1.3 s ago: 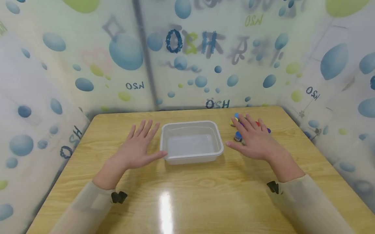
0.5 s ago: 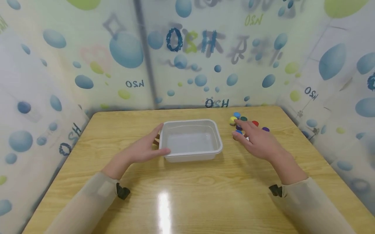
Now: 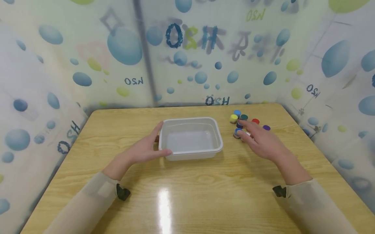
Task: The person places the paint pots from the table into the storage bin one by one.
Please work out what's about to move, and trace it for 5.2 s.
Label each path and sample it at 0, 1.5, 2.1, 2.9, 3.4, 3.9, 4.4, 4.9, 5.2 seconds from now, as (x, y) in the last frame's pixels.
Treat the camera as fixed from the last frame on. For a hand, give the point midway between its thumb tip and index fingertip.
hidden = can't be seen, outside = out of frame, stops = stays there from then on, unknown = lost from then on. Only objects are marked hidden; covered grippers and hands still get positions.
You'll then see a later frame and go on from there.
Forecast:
white paint pot: hidden (246, 138) (231, 128) (192, 127) (180, 130) (174, 133) (175, 136) (172, 136) (171, 136)
right hand: (236, 127) (243, 138) (229, 129) (190, 128) (177, 131) (171, 134) stops

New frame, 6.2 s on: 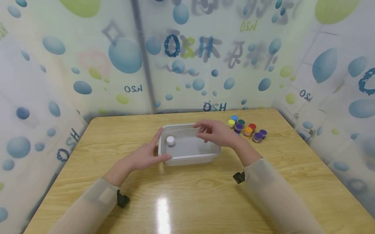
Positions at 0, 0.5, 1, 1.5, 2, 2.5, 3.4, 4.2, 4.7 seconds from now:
blue paint pot: (235, 137) (235, 137) (235, 137) (235, 137) (235, 138) (234, 138) (213, 133) (178, 139) (172, 144)
right hand: (193, 133) (224, 138) (241, 142) (237, 138) (233, 138) (231, 138) (210, 134) (174, 139) (169, 144)

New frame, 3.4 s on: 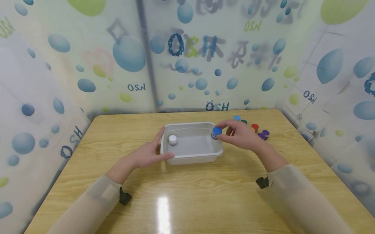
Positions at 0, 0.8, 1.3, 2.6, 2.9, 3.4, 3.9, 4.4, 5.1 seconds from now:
blue paint pot: (216, 133) (181, 138) (175, 143) (173, 147) stops
right hand: (213, 134) (176, 138) (171, 143) (171, 146) (172, 142) (196, 135) (224, 138) (242, 144) (259, 138)

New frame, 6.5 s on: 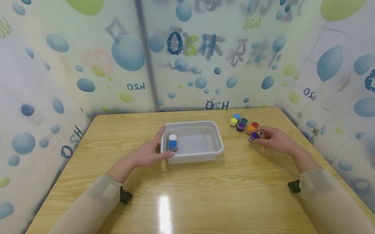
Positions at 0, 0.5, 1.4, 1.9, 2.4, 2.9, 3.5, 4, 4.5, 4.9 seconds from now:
purple paint pot: (254, 138) (241, 134) (206, 133) (187, 140) (178, 147) (176, 150) stops
right hand: (250, 138) (238, 134) (204, 134) (183, 141) (174, 148) (173, 151) (172, 150) (172, 150) (172, 143) (188, 133)

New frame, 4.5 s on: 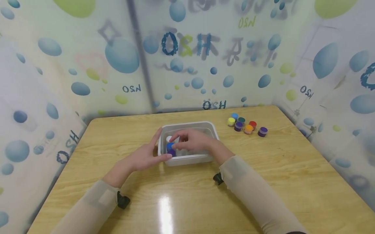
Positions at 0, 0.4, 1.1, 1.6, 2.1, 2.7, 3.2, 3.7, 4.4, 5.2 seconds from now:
purple paint pot: (262, 131) (262, 131) (262, 131) (262, 131) (262, 131) (262, 132) (262, 133) (250, 127) (212, 128) (184, 133)
right hand: (169, 145) (184, 135) (244, 129) (258, 129) (263, 130) (262, 130) (260, 133) (248, 127) (210, 128) (182, 133)

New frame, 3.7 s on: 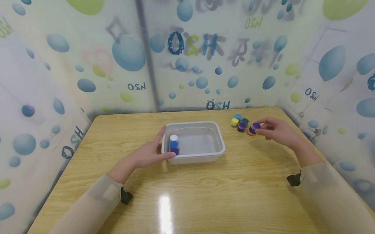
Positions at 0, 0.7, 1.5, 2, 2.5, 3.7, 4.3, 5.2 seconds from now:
purple paint pot: (255, 127) (216, 127) (189, 132) (183, 135) (184, 138) stops
right hand: (252, 127) (214, 128) (186, 132) (180, 135) (180, 138) (180, 137) (182, 125) (236, 136)

